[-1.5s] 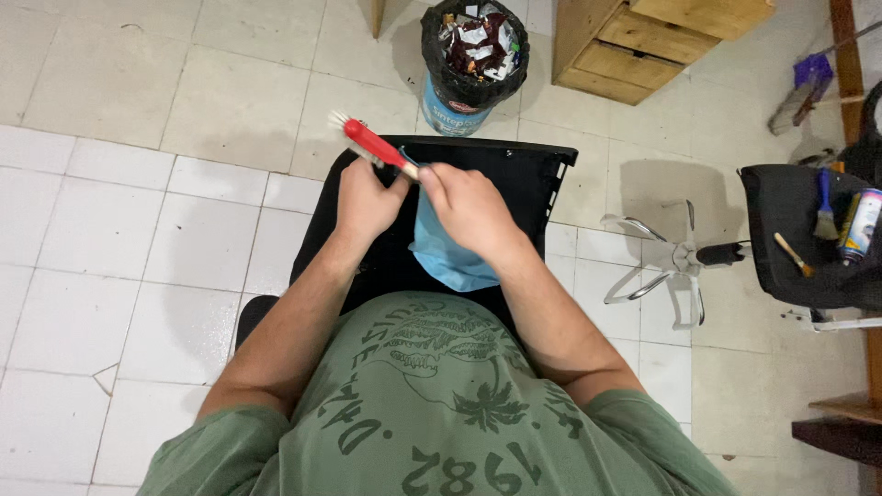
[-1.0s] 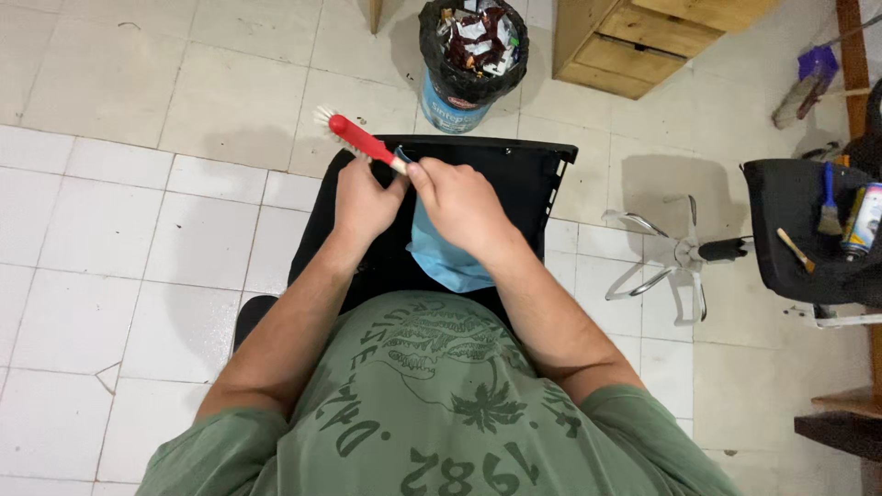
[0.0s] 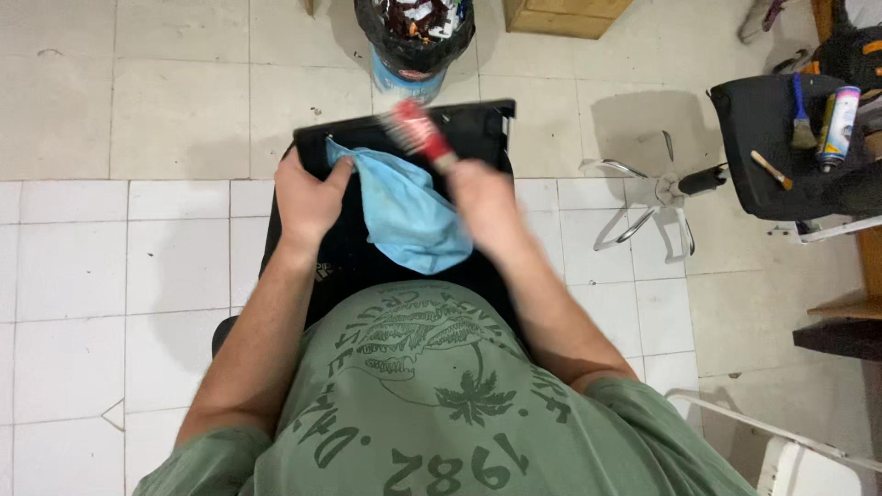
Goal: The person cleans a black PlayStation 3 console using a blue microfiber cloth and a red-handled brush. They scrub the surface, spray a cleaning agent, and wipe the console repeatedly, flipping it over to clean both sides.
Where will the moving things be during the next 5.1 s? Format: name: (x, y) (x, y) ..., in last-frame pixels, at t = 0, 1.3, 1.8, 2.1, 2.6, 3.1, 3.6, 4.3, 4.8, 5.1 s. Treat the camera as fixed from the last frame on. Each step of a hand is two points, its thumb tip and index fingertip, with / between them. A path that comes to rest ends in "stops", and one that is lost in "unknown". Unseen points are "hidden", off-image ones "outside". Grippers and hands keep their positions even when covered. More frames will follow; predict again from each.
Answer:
black PlayStation 3 console cover: (407, 172) (394, 164) (411, 132) (395, 145) (386, 141) (368, 138) (421, 128) (475, 172) (467, 178) (465, 178)
blue microfiber cloth: (407, 214) (390, 205) (396, 208) (403, 232) (398, 235) (382, 244) (397, 262) (379, 257) stops
red-handled scrub brush: (433, 147) (540, 148) (528, 133) (506, 149) (441, 212) (529, 173) (582, 152) (622, 161) (613, 159) (608, 159)
left hand: (347, 164)/(332, 156) (327, 160)/(315, 150) (343, 156)/(337, 162) (396, 175)/(378, 189) (344, 182)/(413, 178) (370, 218)/(363, 197) (397, 252)/(397, 207) (405, 230)/(405, 212) (395, 230)/(394, 212) (396, 230)/(391, 205)
right hand: (458, 178)/(453, 189) (509, 197)/(531, 208) (503, 188)/(535, 193) (492, 199)/(521, 204) (463, 209)/(469, 219) (481, 207)/(499, 206) (518, 185)/(545, 198) (547, 218)/(589, 214) (540, 218)/(584, 211) (536, 220)/(580, 214)

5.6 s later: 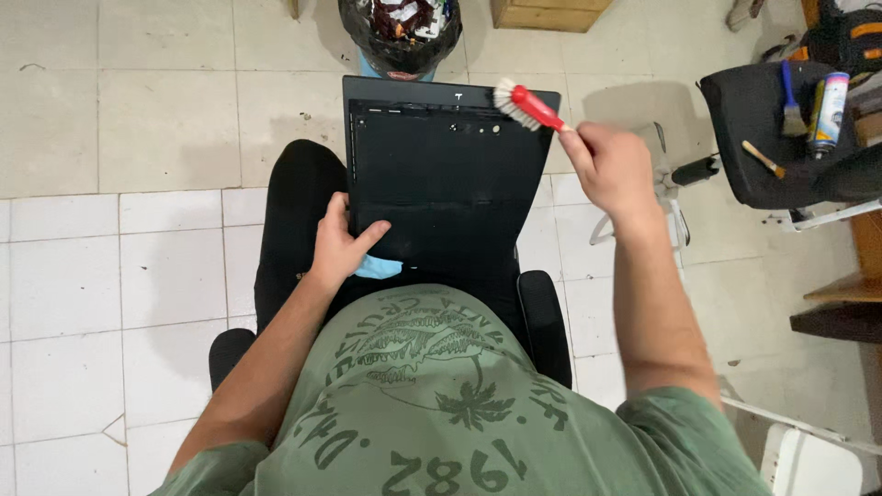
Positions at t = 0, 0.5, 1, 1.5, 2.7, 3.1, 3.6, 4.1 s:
black PlayStation 3 console cover: (444, 176) (442, 177) (454, 181) (441, 179) (437, 169) (436, 181) (508, 191) (535, 212)
blue microfiber cloth: (378, 267) (378, 272) (384, 270) (376, 272) (374, 271) (373, 262) (417, 244) (451, 242)
red-handled scrub brush: (546, 117) (417, 104) (370, 131) (426, 100) (343, 189) (559, 159) (624, 203) (661, 240)
left hand: (388, 228)/(367, 208) (391, 224)/(379, 202) (406, 223)/(386, 206) (401, 224)/(381, 209) (384, 233)/(360, 196) (387, 216)/(378, 199) (448, 207)/(449, 192) (478, 193)/(485, 182)
right hand: (561, 138)/(584, 166) (429, 115)/(468, 122) (386, 144)/(418, 141) (441, 126)/(467, 143) (375, 211)/(377, 217) (540, 185)/(541, 206) (586, 225)/(587, 247) (646, 254)/(625, 252)

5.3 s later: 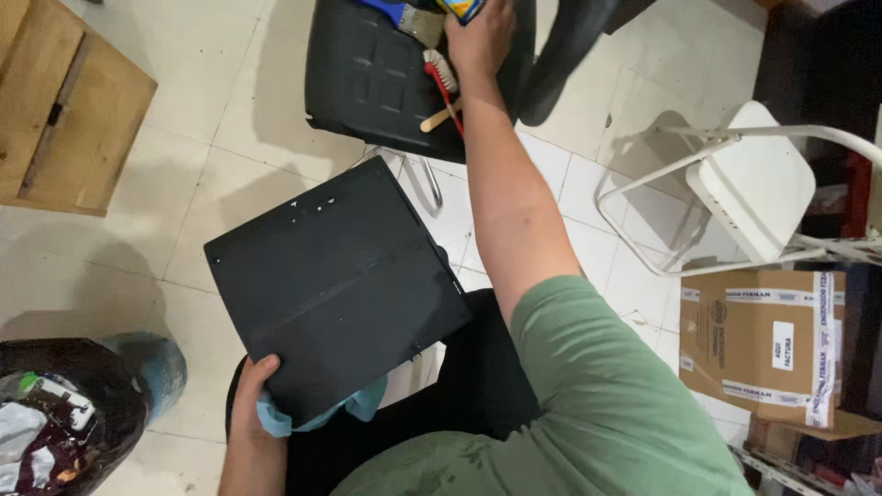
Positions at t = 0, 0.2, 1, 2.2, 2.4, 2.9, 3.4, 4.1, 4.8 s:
black PlayStation 3 console cover: (338, 287) (317, 276) (290, 447) (309, 426) (308, 435) (309, 441) (304, 438) (254, 426) (306, 340)
blue microfiber cloth: (324, 412) (305, 404) outside outside outside outside outside outside (306, 484)
aerosol spray can: (462, 7) (465, 48) outside outside outside outside outside outside (467, 162)
left hand: (274, 361)/(276, 326) (257, 357)/(260, 323) outside/(222, 487) outside/(278, 468) outside/(284, 481) outside outside/(270, 475) outside/(223, 469) (186, 455)/(228, 383)

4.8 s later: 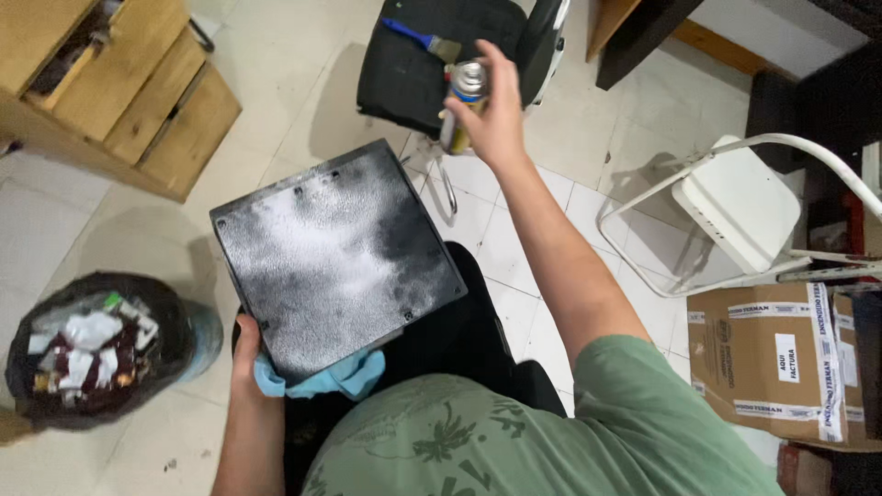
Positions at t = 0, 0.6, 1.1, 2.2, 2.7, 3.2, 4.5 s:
black PlayStation 3 console cover: (338, 259) (333, 219) (329, 229) (283, 423) (289, 415) stops
blue microfiber cloth: (324, 378) (315, 324) (308, 345) outside outside stops
red-handled scrub brush: (463, 100) (463, 100) (463, 98) (287, 287) (182, 410) (225, 358) (200, 376)
aerosol spray can: (463, 106) (426, 80) stops
left hand: (241, 320)/(274, 288) (253, 258)/(283, 246) (260, 283)/(283, 273) outside/(246, 479) (282, 486)/(252, 463) stops
right hand: (443, 102)/(477, 42) (416, 121)/(437, 86) (464, 125)/(476, 119) (314, 297)/(327, 305) (210, 406)/(236, 396) (245, 364)/(272, 354) (219, 376)/(256, 357)

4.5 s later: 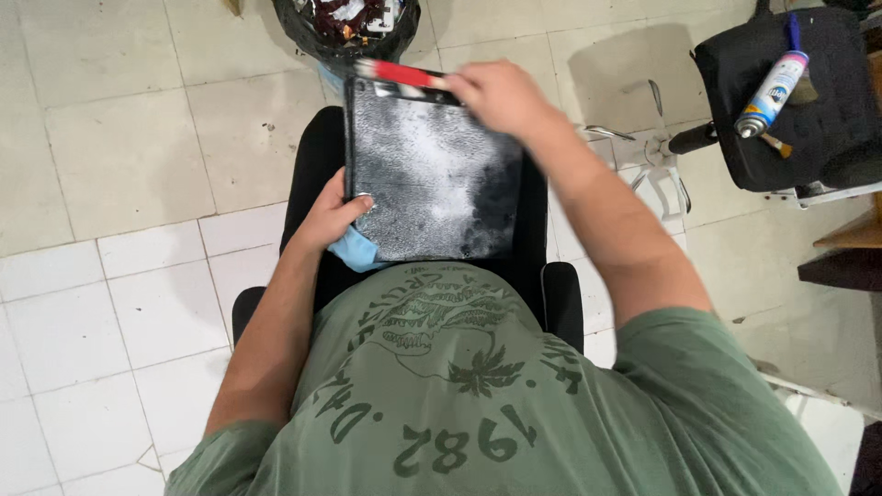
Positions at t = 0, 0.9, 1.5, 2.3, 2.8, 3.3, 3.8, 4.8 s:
black PlayStation 3 console cover: (434, 168) (425, 163) (423, 160) (414, 165) (411, 160) (412, 164) (414, 164) (409, 159)
blue microfiber cloth: (357, 249) (355, 244) (355, 243) (346, 247) (345, 252) (353, 237) (367, 231) (362, 231)
red-handled scrub brush: (419, 79) (373, 98) (372, 129) (360, 131) (371, 225) (465, 200) (429, 220) (410, 222)
left hand: (375, 202)/(375, 172) (334, 182)/(370, 163) (339, 177)/(366, 176) (324, 198)/(362, 164) (271, 186)/(358, 155) (355, 169)/(360, 161) (359, 157)/(368, 161) (354, 164)/(360, 159)
right hand: (447, 85)/(468, 108) (395, 108)/(426, 126) (390, 137)/(418, 143) (391, 152)/(408, 161) (404, 230)/(427, 236) (486, 221)/(501, 227) (454, 236)/(481, 247) (440, 235)/(472, 242)

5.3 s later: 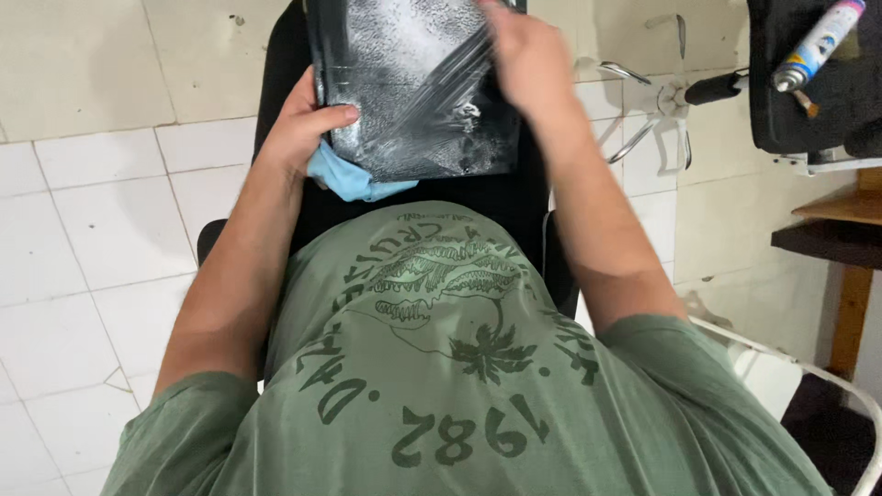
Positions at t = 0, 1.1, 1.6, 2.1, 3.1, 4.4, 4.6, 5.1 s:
black PlayStation 3 console cover: (416, 80) (424, 89) (421, 78) (417, 74) (393, 58) outside outside outside
blue microfiber cloth: (350, 179) (336, 199) (337, 198) (339, 198) (340, 186) (369, 159) (376, 154) (398, 148)
red-handled scrub brush: (475, 6) hidden hidden outside (522, 133) (474, 105) (466, 102) (620, 93)
left hand: (362, 117)/(356, 62) (359, 163)/(355, 106) (359, 166)/(358, 114) (360, 163)/(362, 115) (347, 137)/(331, 87) (322, 75)/(303, 41) (341, 75)/(320, 42) (387, 49)/(384, 24)

